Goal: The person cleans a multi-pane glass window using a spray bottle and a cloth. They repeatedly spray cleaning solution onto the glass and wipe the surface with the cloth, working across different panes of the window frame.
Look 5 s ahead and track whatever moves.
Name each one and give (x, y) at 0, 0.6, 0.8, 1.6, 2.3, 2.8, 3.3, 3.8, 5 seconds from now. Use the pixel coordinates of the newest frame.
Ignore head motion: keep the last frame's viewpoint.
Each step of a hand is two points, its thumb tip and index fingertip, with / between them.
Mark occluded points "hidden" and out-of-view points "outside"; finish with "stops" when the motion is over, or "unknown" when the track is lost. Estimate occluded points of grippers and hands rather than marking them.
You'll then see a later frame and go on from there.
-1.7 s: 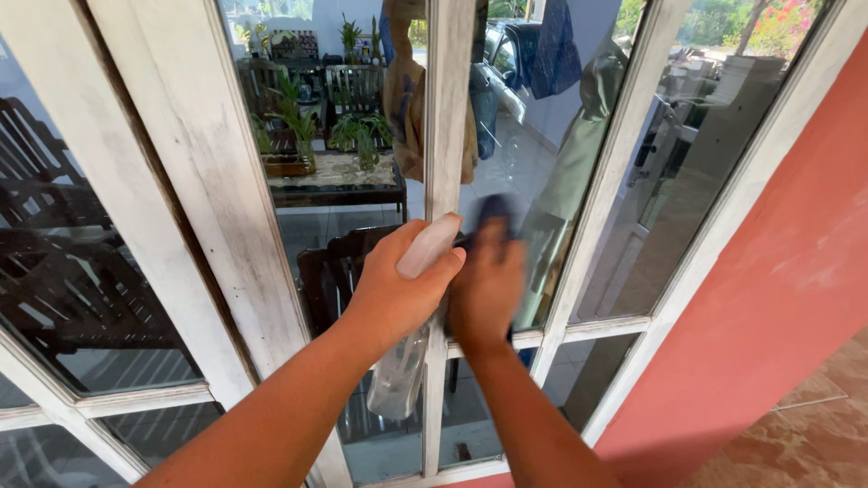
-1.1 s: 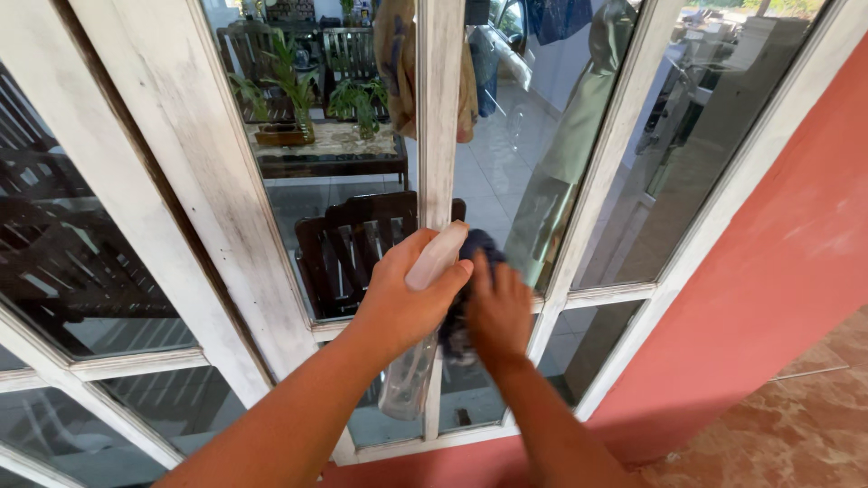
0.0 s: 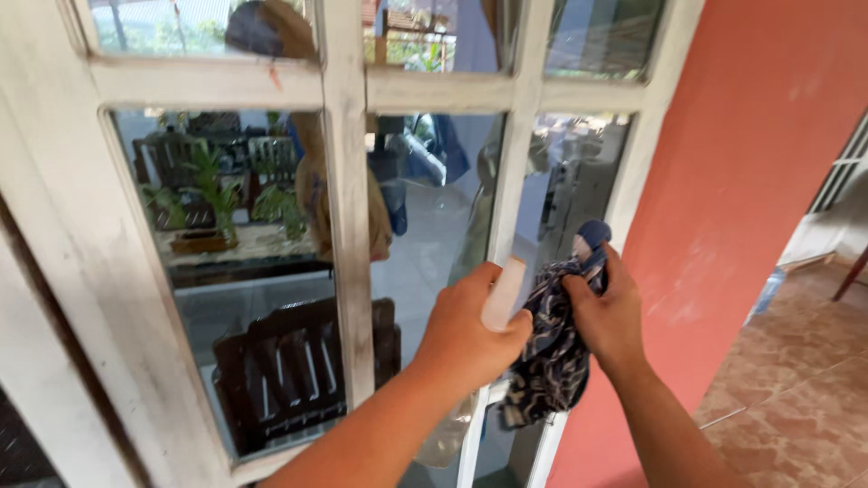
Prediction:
clear spray bottle: (468, 373) (507, 343) (525, 311) (482, 252) (489, 254) (479, 257) (470, 254) (474, 250) (478, 258)
dark blue patterned cloth: (553, 332) (617, 302) (570, 241) (582, 237) (555, 226) (550, 229) (541, 229) (540, 221) (569, 221)
left hand: (526, 311)/(507, 281) (554, 281)/(537, 271) (565, 241)/(555, 194) (528, 193)/(517, 176) (536, 192)/(508, 161) (535, 191)/(504, 152) (524, 181)/(499, 146) (527, 183)/(505, 143) (534, 196)/(510, 164)
right hand: (570, 277)/(592, 242) (627, 249)/(658, 215) (555, 213)/(586, 165) (604, 177)/(633, 154) (582, 175)/(580, 141) (578, 172)/(569, 135) (546, 164)/(554, 145) (543, 173)/(547, 154) (592, 160)/(591, 138)

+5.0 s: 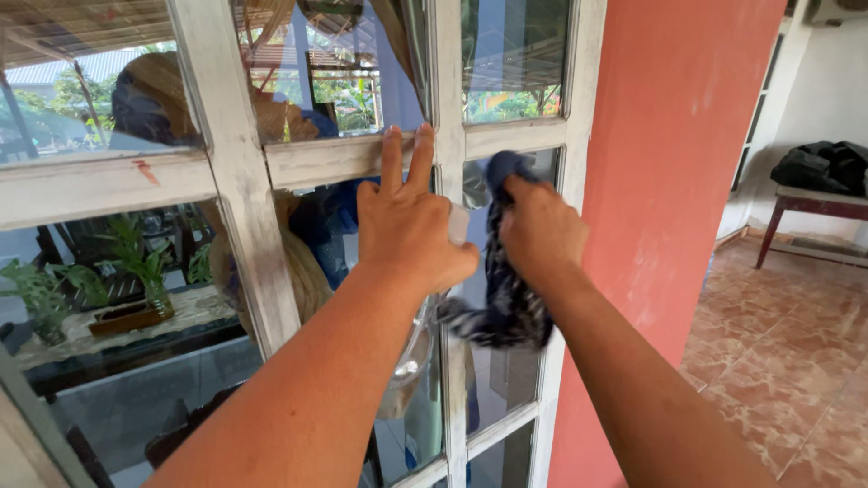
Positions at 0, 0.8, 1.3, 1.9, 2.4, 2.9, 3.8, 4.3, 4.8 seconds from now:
clear spray bottle: (419, 325) (422, 325) (425, 324) (427, 324) (429, 325) (429, 325) (460, 420) (468, 419) (476, 420)
dark blue patterned cloth: (507, 268) (502, 250) (490, 278) (484, 276) (491, 270) (489, 276) (499, 366) (515, 366) (526, 356)
left hand: (464, 255)/(437, 225) (456, 257)/(434, 235) (456, 255)/(430, 234) (462, 251)/(433, 231) (466, 251)/(436, 236) (462, 256)/(442, 231) (498, 352)/(479, 324) (508, 353)/(500, 327) (518, 357)/(506, 320)
right hand: (517, 207)/(513, 186) (493, 214)/(516, 180) (492, 225)/(513, 191) (471, 234)/(490, 194) (472, 230)/(492, 187) (471, 259)/(489, 208) (476, 360)/(487, 324) (500, 351)/(523, 310) (523, 326)/(546, 297)

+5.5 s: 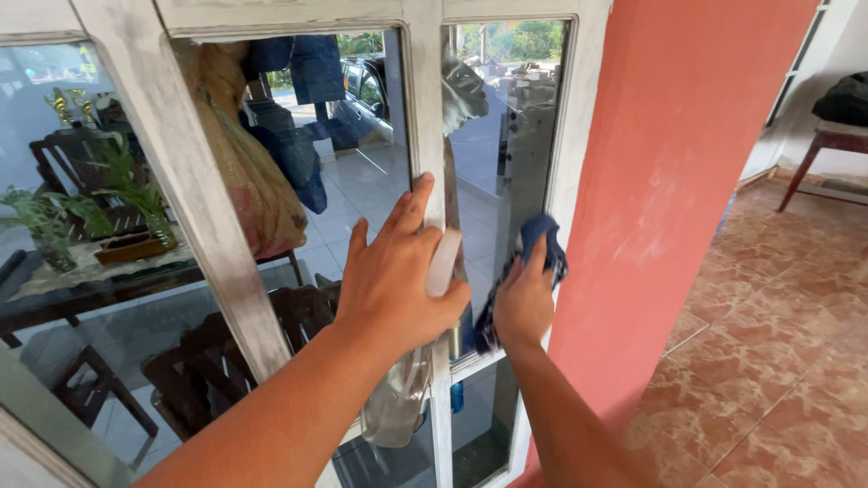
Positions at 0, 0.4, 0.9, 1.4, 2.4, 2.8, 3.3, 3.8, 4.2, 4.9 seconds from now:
clear spray bottle: (412, 352) (392, 352) (384, 336) (378, 349) (405, 375) (413, 384) (411, 384) (418, 363) stops
dark blue patterned cloth: (518, 282) (484, 238) (466, 240) (463, 263) (476, 349) (451, 357) (470, 324) (475, 288) (490, 282) (479, 317)
left hand: (459, 292)/(445, 249) (438, 298)/(426, 260) (423, 284)/(420, 236) (409, 295)/(395, 268) (436, 320)/(419, 299) (441, 332)/(434, 298) (437, 334)/(429, 303) (448, 311)/(432, 286) (451, 305)/(431, 284) (447, 305)/(440, 262)
right hand: (516, 260)/(544, 232) (476, 210)/(509, 184) (451, 207)/(480, 184) (443, 247)/(459, 216) (479, 330)/(504, 313) (446, 345)/(460, 328) (480, 290)/(495, 271) (481, 253)/(508, 229) (498, 244)/(521, 221) (492, 289)/(518, 263)

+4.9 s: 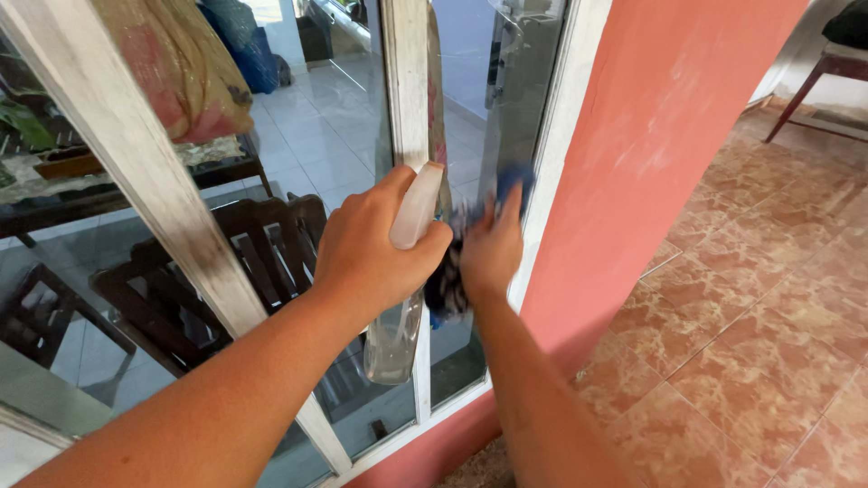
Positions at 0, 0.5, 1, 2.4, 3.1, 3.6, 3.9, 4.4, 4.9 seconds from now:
clear spray bottle: (401, 287) (389, 283) (385, 282) (385, 271) (399, 226) (408, 223) (399, 188) (388, 263) (328, 377)
dark blue patterned cloth: (472, 244) (472, 232) (466, 207) (480, 205) (465, 151) (473, 99) (514, 105) (500, 189) (443, 275)
left hand: (440, 225)/(433, 175) (422, 220)/(403, 199) (419, 221)/(399, 198) (421, 195)/(397, 171) (448, 146)/(425, 111) (465, 133)/(440, 90) (453, 69)/(427, 47) (432, 163)/(415, 137) (350, 307)/(355, 264)
right hand: (488, 214)/(519, 185) (467, 212)/(505, 182) (462, 170)/(501, 129) (481, 183)/(514, 148) (462, 120)/(492, 49) (470, 58)/outside (517, 71)/(546, 6) (514, 141)/(560, 101) (462, 234)/(448, 222)

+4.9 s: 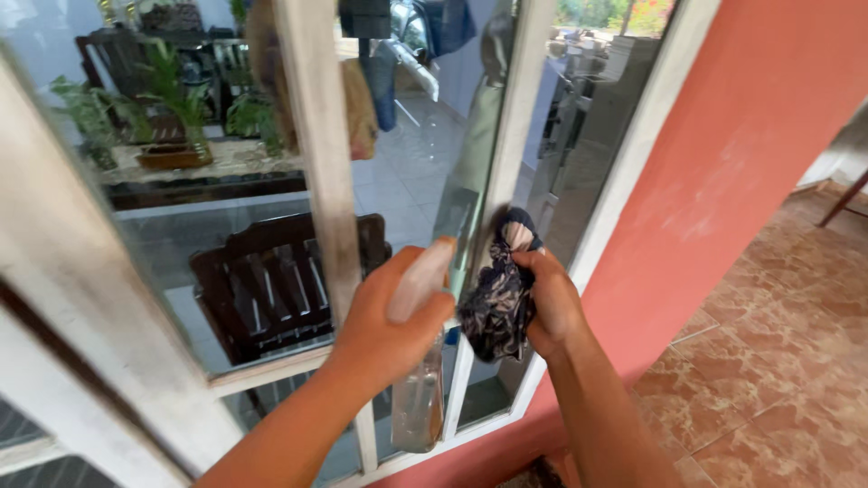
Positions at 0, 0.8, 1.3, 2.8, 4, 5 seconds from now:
clear spray bottle: (420, 355) outside outside outside (324, 424) (195, 416)
dark blue patterned cloth: (499, 291) (357, 384) (308, 366) (398, 383) (398, 385) (317, 353)
left hand: (447, 298)/(447, 266) (211, 464)/(228, 417) (232, 473)/(243, 449) outside/(302, 475) (337, 371)/(322, 349) (214, 360)/(186, 292)
right hand: (520, 257)/(506, 246) (346, 328)/(340, 290) (321, 380)/(298, 349) (417, 340)/(414, 307) (401, 344)/(402, 314) (308, 313)/(297, 291)

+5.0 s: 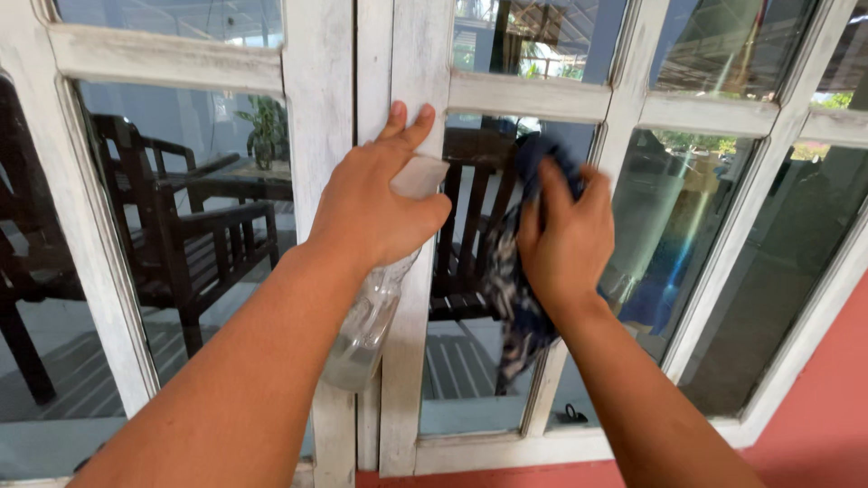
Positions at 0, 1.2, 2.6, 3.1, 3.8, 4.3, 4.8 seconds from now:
clear spray bottle: (382, 282) (376, 287) (361, 346) (382, 336) (408, 324) (415, 330) (416, 327)
dark blue patterned cloth: (529, 260) (537, 265) (498, 261) (507, 257) (493, 271) (502, 258) (511, 209)
left hand: (432, 202)/(428, 106) (423, 209)/(417, 111) (417, 263)/(417, 193) (429, 252)/(421, 225) (438, 252)/(427, 233) (438, 257)/(421, 241) (433, 258)/(417, 237)
right hand: (529, 203)/(535, 156) (559, 190)/(576, 142) (493, 208)/(469, 171) (508, 191)/(482, 162) (520, 235)/(498, 211) (508, 226)/(519, 191) (524, 177)/(536, 150)

